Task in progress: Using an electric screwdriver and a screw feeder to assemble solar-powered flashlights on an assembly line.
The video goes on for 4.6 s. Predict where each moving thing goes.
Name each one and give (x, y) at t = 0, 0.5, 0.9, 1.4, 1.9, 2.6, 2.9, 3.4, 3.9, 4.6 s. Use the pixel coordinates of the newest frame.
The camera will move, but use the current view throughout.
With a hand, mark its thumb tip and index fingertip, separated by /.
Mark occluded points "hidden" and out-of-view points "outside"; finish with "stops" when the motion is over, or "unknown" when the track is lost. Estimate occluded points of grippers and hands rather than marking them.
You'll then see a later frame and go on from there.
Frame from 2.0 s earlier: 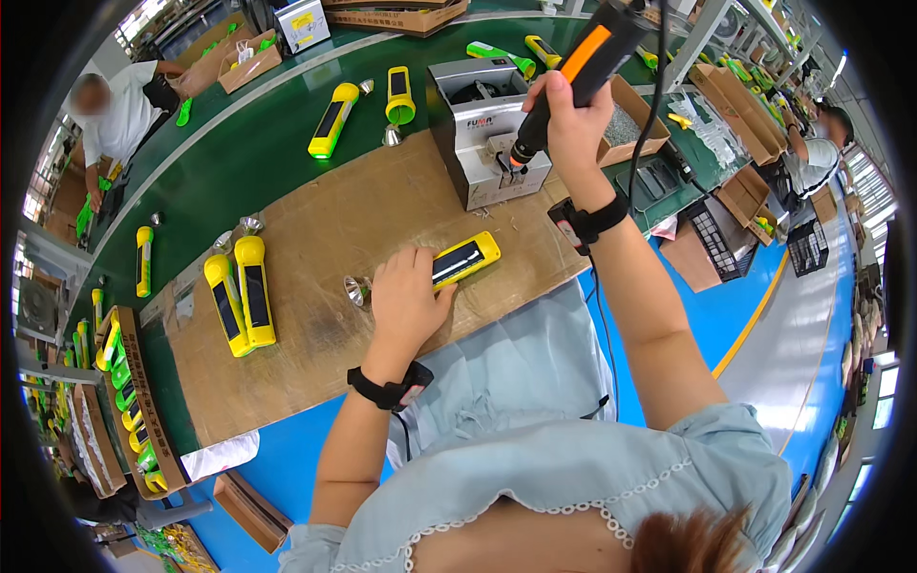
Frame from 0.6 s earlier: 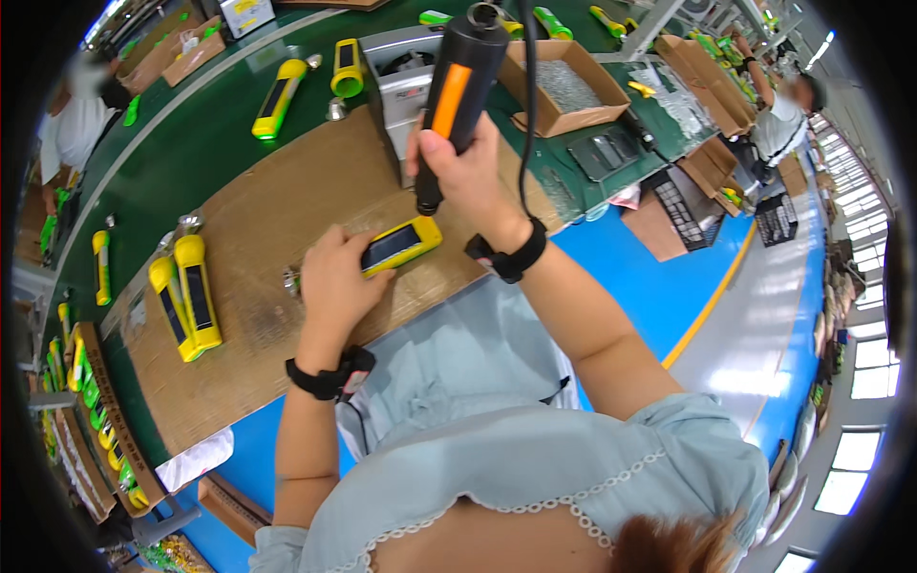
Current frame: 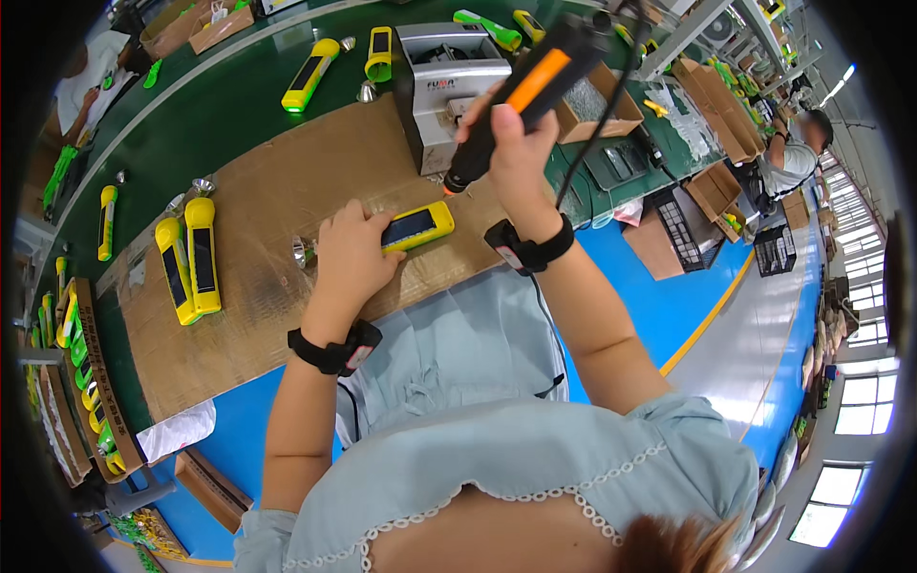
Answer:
black and orange electric screwdriver: (523, 100) (557, 46) (536, 45) (541, 125) (422, 167) (401, 186) (383, 192) (528, 121) (540, 40) (430, 116)
yellow and green solar flashlight: (390, 236) (384, 240) (382, 233) (364, 240) (318, 260) (309, 262) (305, 263) (333, 248) (358, 240) (342, 258)
left hand: (396, 257)/(388, 218) (441, 240)/(429, 205) (441, 243)/(431, 208) (423, 247)/(406, 203) (383, 268)/(362, 233) (383, 264)/(361, 233) (382, 265)/(357, 236) (377, 268)/(359, 234) (359, 278)/(349, 237) (352, 273)/(347, 233)
right hand: (484, 104)/(496, 88) (522, 35)/(533, 37) (521, 27)/(510, 40) (574, 140)/(505, 90) (405, 218)/(393, 140) (390, 227)/(390, 148) (359, 247)/(359, 170) (620, 144)/(509, 74) (522, 31)/(527, 34) (420, 124)/(398, 96)

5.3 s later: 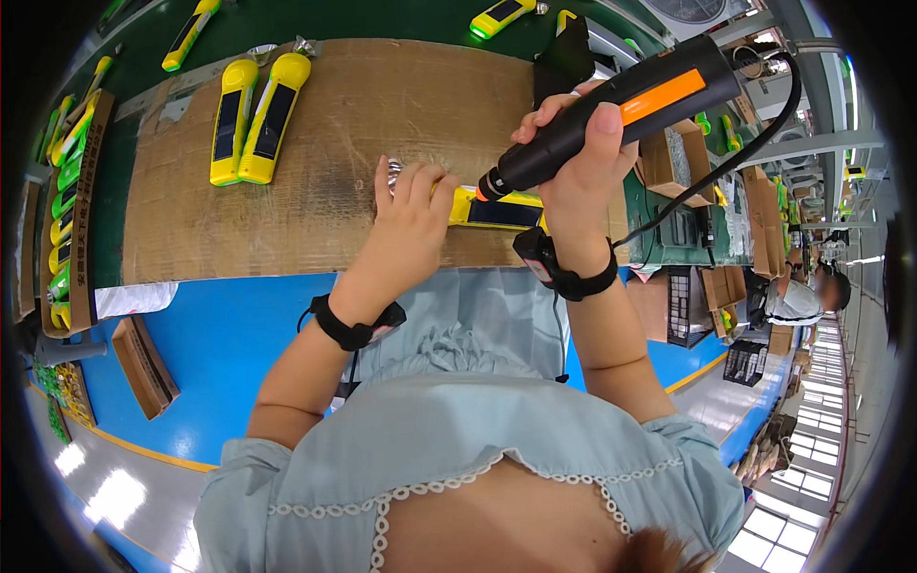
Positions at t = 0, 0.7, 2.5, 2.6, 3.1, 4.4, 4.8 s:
black and orange electric screwdriver: (613, 115) (565, 93) (710, 109) (708, 108) (699, 171) (633, 186) (743, 142)
yellow and green solar flashlight: (479, 208) (485, 186) (541, 7) stops
yellow and green solar flashlight: (503, 16) (503, 16) (495, 139) (493, 146) (522, 168) (477, 223) (493, 217)
left hand: (429, 220)/(454, 179) (440, 218)/(447, 168) (458, 162)/(409, 180) (454, 168)/(405, 187) (455, 187)/(481, 177) (502, 237)/(491, 196) (501, 230)/(489, 196)
right hand: (603, 105)/(576, 87) (513, 116)/(514, 91) (684, 95)/(688, 98) (682, 90)/(687, 94) (697, 178)/(668, 134) (603, 207)/(595, 172) (732, 122)/(730, 122)

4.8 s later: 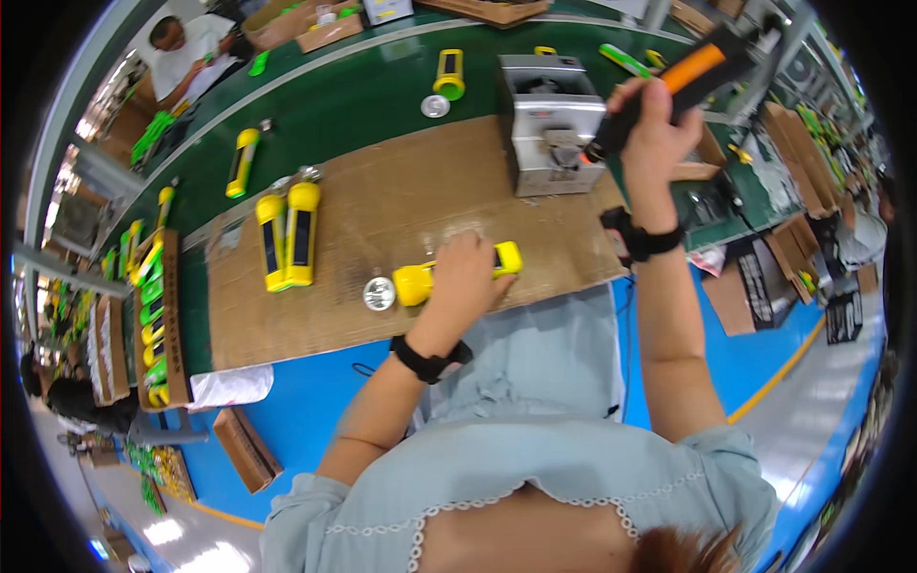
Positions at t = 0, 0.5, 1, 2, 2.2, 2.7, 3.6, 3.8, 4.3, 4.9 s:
black and orange electric screwdriver: (671, 90) (617, 77) (588, 149) (605, 157) (680, 128) (635, 87) (571, 203) (570, 202) (562, 193) (558, 199)
yellow and green solar flashlight: (458, 272) (462, 273) (462, 278) (462, 278) (464, 276) (459, 275) (498, 264) stops
left hand: (510, 278)/(489, 251) (515, 280)/(505, 248) (517, 277)/(507, 247) (517, 282)/(506, 248) (518, 279)/(512, 246) (436, 304)/(420, 266) (500, 281)/(489, 248) (500, 281)/(486, 251) (504, 285)/(482, 269) (502, 282)/(484, 261)
right hand: (643, 78)/(651, 79) (603, 71)/(589, 76) (569, 179)/(553, 141) (587, 188)/(571, 151) (671, 138)/(648, 103) (609, 77)/(617, 77) (563, 236)/(551, 173) (584, 239)/(548, 164) (605, 250)/(535, 165) (589, 257)/(531, 178)

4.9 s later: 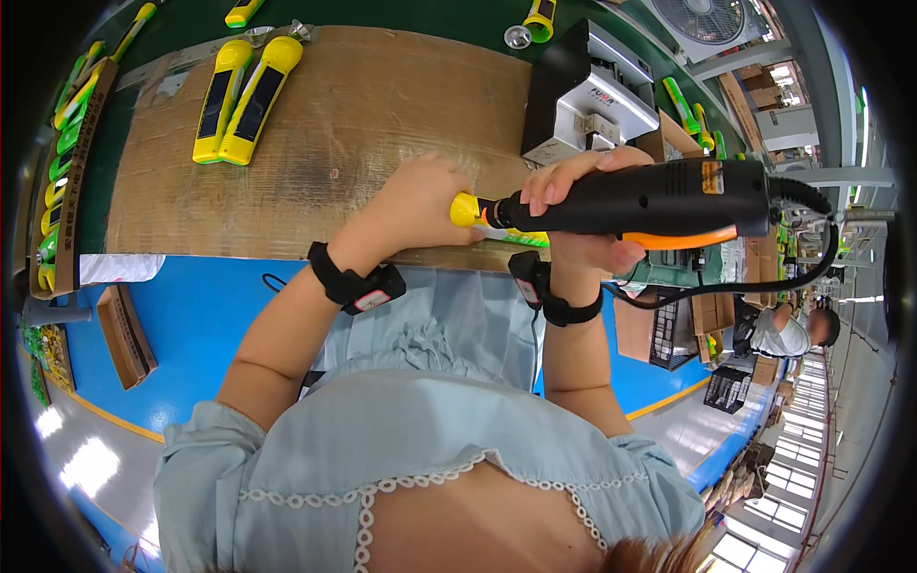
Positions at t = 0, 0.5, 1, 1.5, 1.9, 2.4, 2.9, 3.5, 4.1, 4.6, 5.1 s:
black and orange electric screwdriver: (633, 201) (617, 210) (738, 205) (708, 119) (679, 165) (632, 152) (611, 124) (638, 199) (718, 202) (678, 256) (686, 208)
yellow and green solar flashlight: (481, 218) (470, 218) (501, 225) (508, 228) (508, 231) (494, 227) (493, 221) (505, 240) (515, 220) (494, 107) (547, 26)
left hand: (472, 235)/(460, 203) (468, 236)/(470, 199) (458, 237)/(470, 198) (438, 231)/(468, 193) (434, 232)/(473, 190) (434, 231)/(473, 183) (444, 229)/(468, 186) (447, 241)/(470, 203) (443, 214)/(449, 181) (426, 150)/(421, 100) (325, 49)/(321, 40)
right hand: (647, 279)/(604, 158) (583, 262)/(560, 165) (757, 226)/(730, 163) (705, 100)/(698, 104) (693, 172)/(655, 127) (596, 160)/(593, 123) (571, 149)/(548, 109) (551, 237)/(587, 154) (724, 250)/(679, 144) (643, 285)/(656, 221) (669, 215)/(673, 174)

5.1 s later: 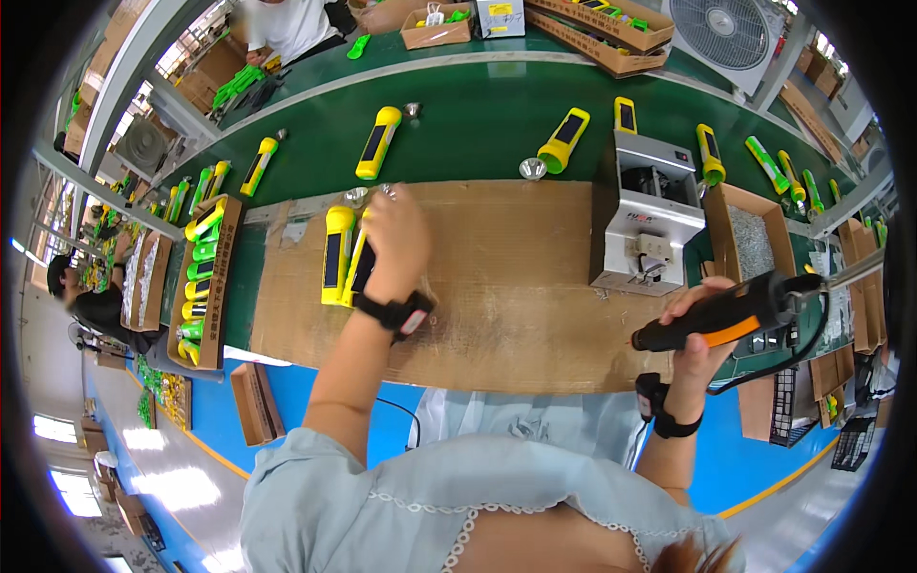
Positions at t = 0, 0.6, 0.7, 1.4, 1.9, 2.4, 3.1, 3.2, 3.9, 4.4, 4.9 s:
black and orange electric screwdriver: (716, 317) (757, 230) (741, 229) (718, 348) (717, 343) (706, 332) (701, 345) (700, 350) (689, 352) (685, 335) (745, 236)
yellow and green solar flashlight: (367, 258) (524, 344) (540, 345) (558, 330) (558, 331) (549, 335) (548, 334) (548, 336) (548, 356) stops
left hand: (409, 211)/(404, 203) (517, 367)/(513, 323) (538, 363)/(532, 325) (565, 346)/(556, 313) (565, 349)/(557, 313) (559, 348)/(547, 324) (558, 344)/(547, 323) (559, 345)/(547, 323) (556, 375)/(560, 337) (593, 370)/(595, 340) (593, 370)/(596, 340)
right hand: (688, 336)/(708, 278) (746, 218)/(747, 199) (729, 211)/(734, 193) (705, 373)/(710, 304) (704, 365)/(711, 301) (707, 360)/(716, 285) (698, 369)/(713, 299) (694, 375)/(710, 304) (657, 369)/(668, 326) (653, 363)/(662, 313) (729, 214)/(739, 203)

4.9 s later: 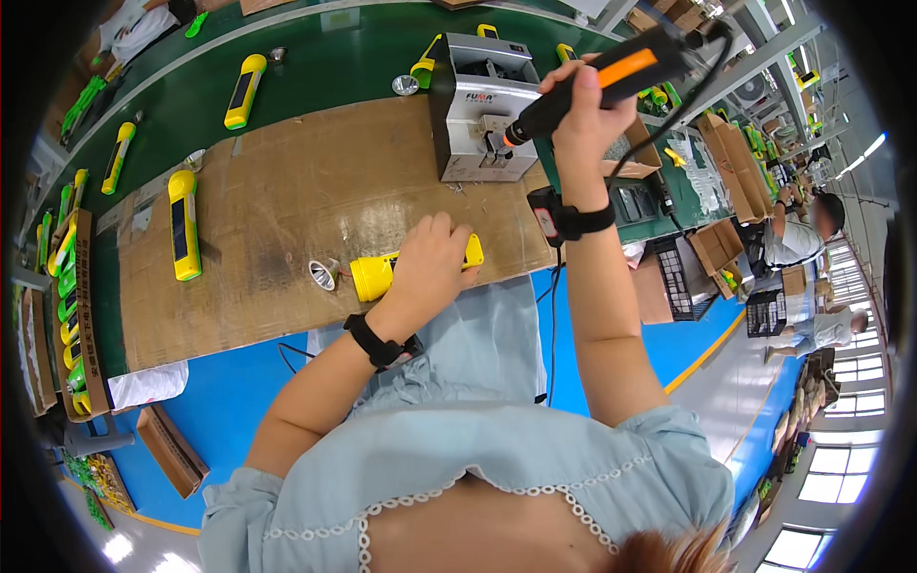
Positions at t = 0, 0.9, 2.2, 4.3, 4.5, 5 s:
black and orange electric screwdriver: (599, 86) (576, 70) (559, 160) (501, 203) (498, 207) (466, 199)
left hand: (471, 269)/(466, 236) (460, 271)/(455, 237) (472, 270)/(468, 235) (412, 279)/(396, 245) stops
right hand: (579, 65)/(588, 62) (529, 73)/(568, 53) (549, 160)/(537, 139) (520, 231)/(478, 165) (516, 233)/(477, 166) (431, 238)/(439, 179)

